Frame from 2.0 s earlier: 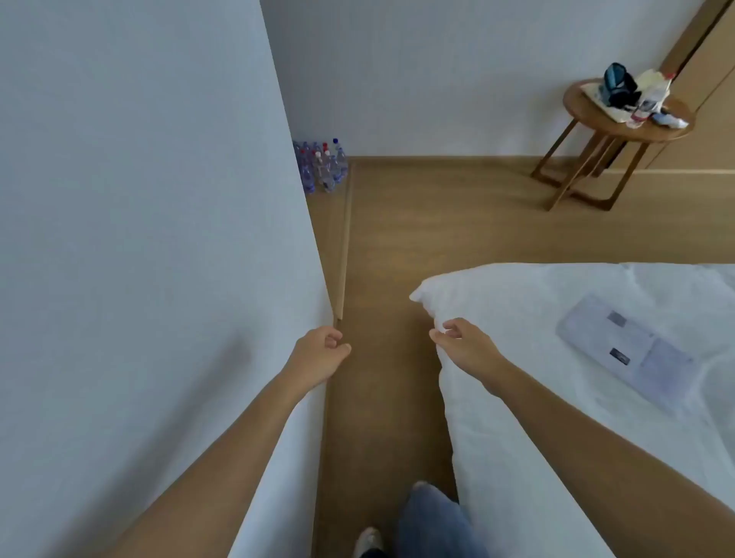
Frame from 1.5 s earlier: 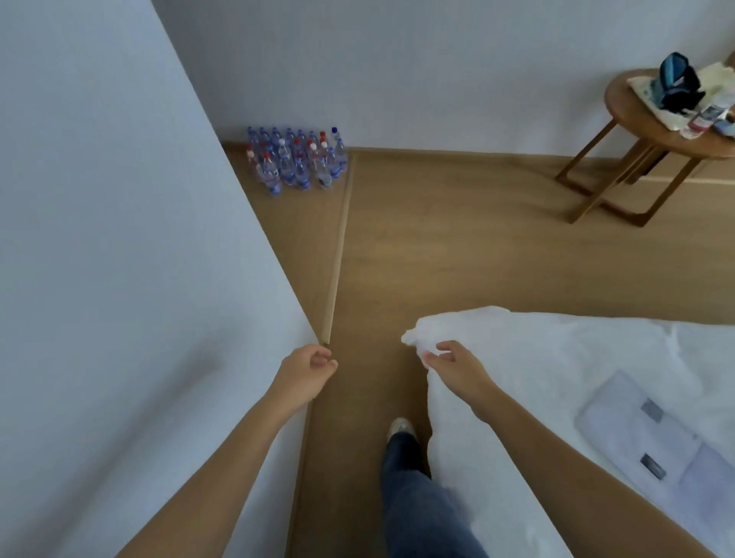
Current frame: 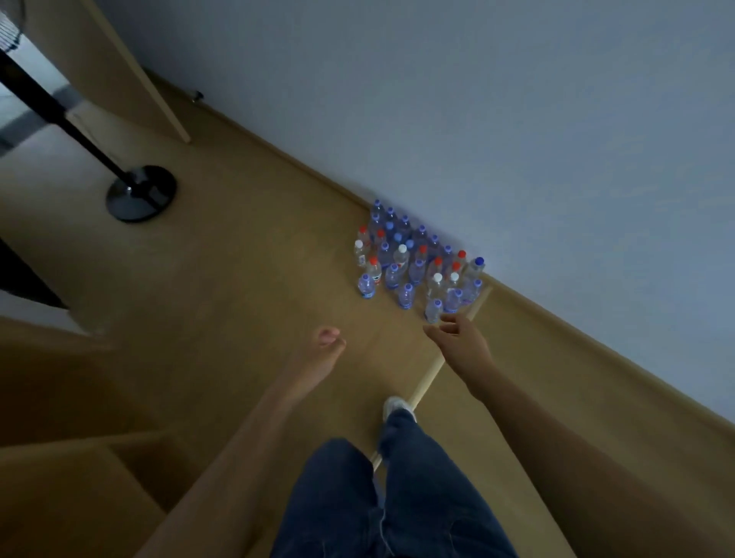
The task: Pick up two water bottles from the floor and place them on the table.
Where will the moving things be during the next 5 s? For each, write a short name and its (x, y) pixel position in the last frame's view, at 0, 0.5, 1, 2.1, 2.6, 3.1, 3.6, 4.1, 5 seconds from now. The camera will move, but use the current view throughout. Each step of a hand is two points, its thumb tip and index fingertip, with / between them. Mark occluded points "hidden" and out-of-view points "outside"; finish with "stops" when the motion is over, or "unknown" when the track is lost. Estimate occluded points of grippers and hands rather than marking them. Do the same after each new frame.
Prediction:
clear water bottle with white cap: (361, 253) (361, 253) (361, 253) (361, 253) (361, 253) (357, 244) (369, 191) (429, 146) outside
purple water bottle with colorful label: (366, 285) (366, 285) (366, 285) (366, 285) (367, 284) (357, 275) (367, 227) (401, 201) outside
left hand: (340, 338)/(337, 333) (302, 230)/(303, 227) (313, 185)/(315, 185) (337, 237)/(346, 227) (357, 262)/(362, 248) (353, 251)/(360, 243) (364, 198)/(381, 190) (422, 154)/(459, 156) outside
right hand: (426, 321)/(439, 314) (371, 225)/(388, 230) (347, 215)/(361, 227) (351, 262)/(365, 276) (357, 276)/(375, 287) (348, 269)/(362, 277) (358, 213)/(375, 233) (396, 176)/(425, 201) outside

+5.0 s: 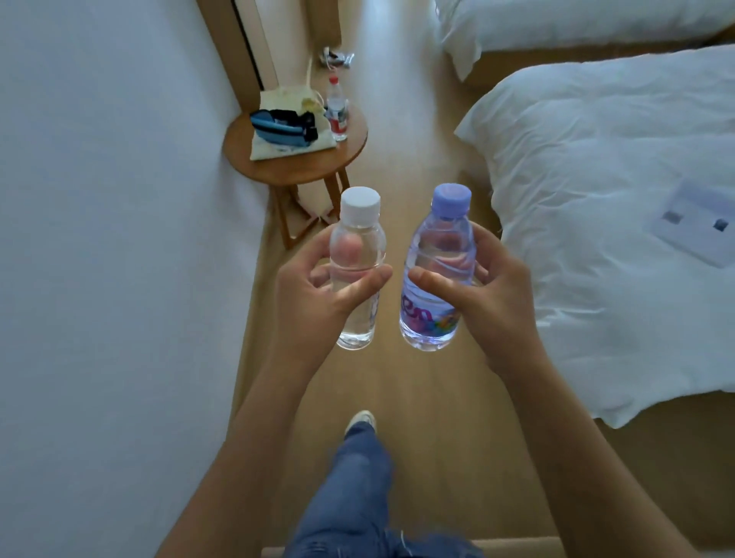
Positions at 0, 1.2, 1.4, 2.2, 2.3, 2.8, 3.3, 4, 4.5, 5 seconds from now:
clear water bottle with white cap: (357, 269) outside outside outside outside outside outside outside outside outside
purple water bottle with colorful label: (439, 270) outside outside outside outside outside outside outside outside outside
left hand: (387, 272)/(361, 232) outside outside outside outside outside outside outside outside outside
right hand: (414, 268)/(435, 225) outside outside outside outside outside outside outside outside outside

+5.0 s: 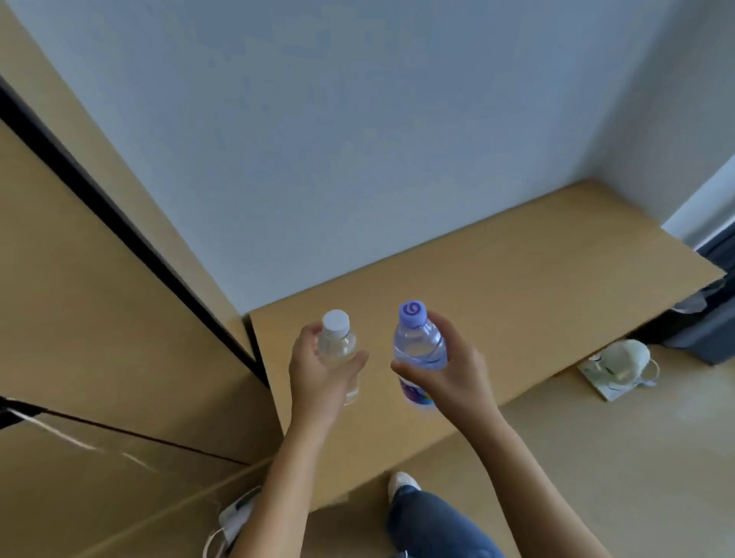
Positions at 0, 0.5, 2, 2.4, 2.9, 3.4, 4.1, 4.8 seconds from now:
clear water bottle with white cap: (339, 354) (323, 334) hidden hidden hidden hidden hidden hidden
purple water bottle with colorful label: (419, 354) (377, 318) hidden hidden hidden hidden hidden hidden
left hand: (366, 352)/(334, 327) (344, 335)/(318, 324) unknown
right hand: (396, 367)/(414, 318) (368, 335)/(375, 308) unknown

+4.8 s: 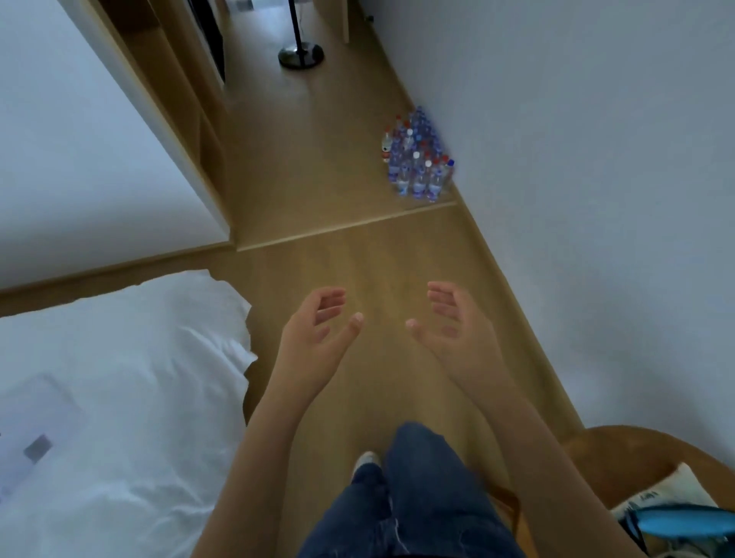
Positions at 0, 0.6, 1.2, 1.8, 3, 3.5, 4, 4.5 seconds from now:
clear water bottle with red cap and red label: (387, 147) (387, 147) (387, 147) (387, 147) (387, 147) (387, 147) (388, 144) (383, 121)
purple water bottle with blue label: hidden (394, 166) (394, 166) (394, 166) (394, 166) (394, 166) (396, 165) (390, 130)
left hand: (361, 315)/(347, 290) (357, 82)/(350, 74) outside outside (382, 58)/(388, 58) (384, 128)/(392, 124) (389, 145)/(394, 139) (381, 120)/(390, 114)
right hand: (405, 320)/(426, 281) (385, 81)/(400, 66) (355, 9)/(368, 0) outside (387, 75)/(398, 84) (389, 147)/(401, 155) (390, 162)/(399, 168) (383, 124)/(392, 135)

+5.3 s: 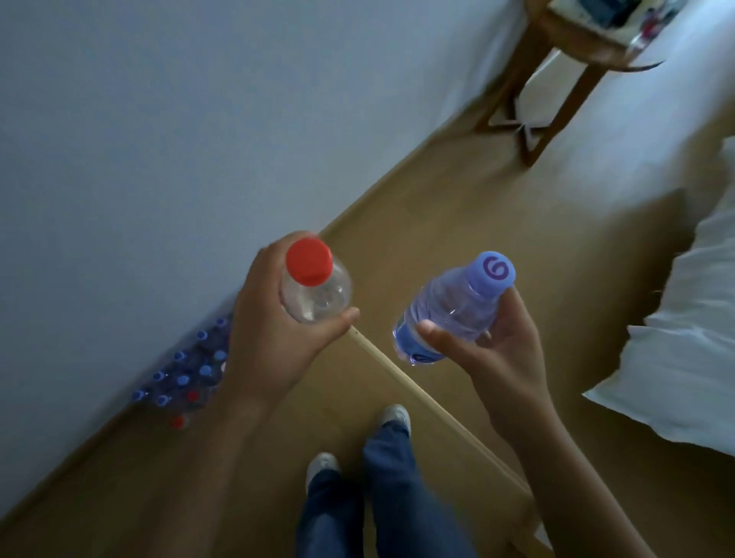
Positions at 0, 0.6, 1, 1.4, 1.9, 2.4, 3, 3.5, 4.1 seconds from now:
clear water bottle with red cap and red label: (315, 285) outside outside outside outside outside outside outside outside
purple water bottle with blue label: (450, 311) outside outside outside outside outside outside outside outside
left hand: (364, 316)/(320, 240) outside outside outside outside outside outside outside outside
right hand: (417, 329)/(450, 284) outside outside outside outside outside outside outside outside

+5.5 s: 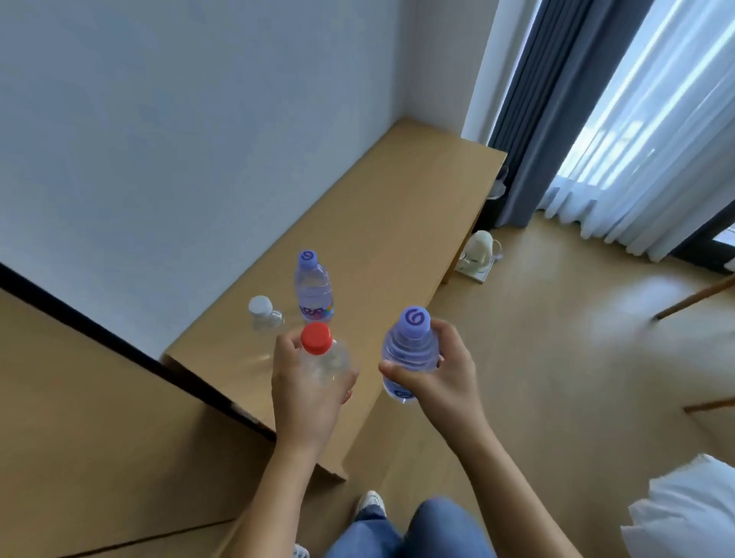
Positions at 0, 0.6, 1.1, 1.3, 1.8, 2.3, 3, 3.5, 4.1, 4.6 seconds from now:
clear water bottle with red cap and red label: (325, 360) (308, 343) (306, 335) (309, 337) (309, 337) hidden hidden hidden hidden hidden
purple water bottle with blue label: (410, 354) (345, 307) (341, 310) (344, 313) (344, 313) hidden hidden hidden hidden hidden
left hand: (354, 370)/(323, 344) (330, 330)/(297, 318) (331, 320)/(292, 313) (322, 311)/(274, 316) outside unknown
right hand: (381, 369)/(410, 327) (335, 322)/(342, 289) (334, 321)/(326, 279) (333, 297)/(324, 246) outside unknown

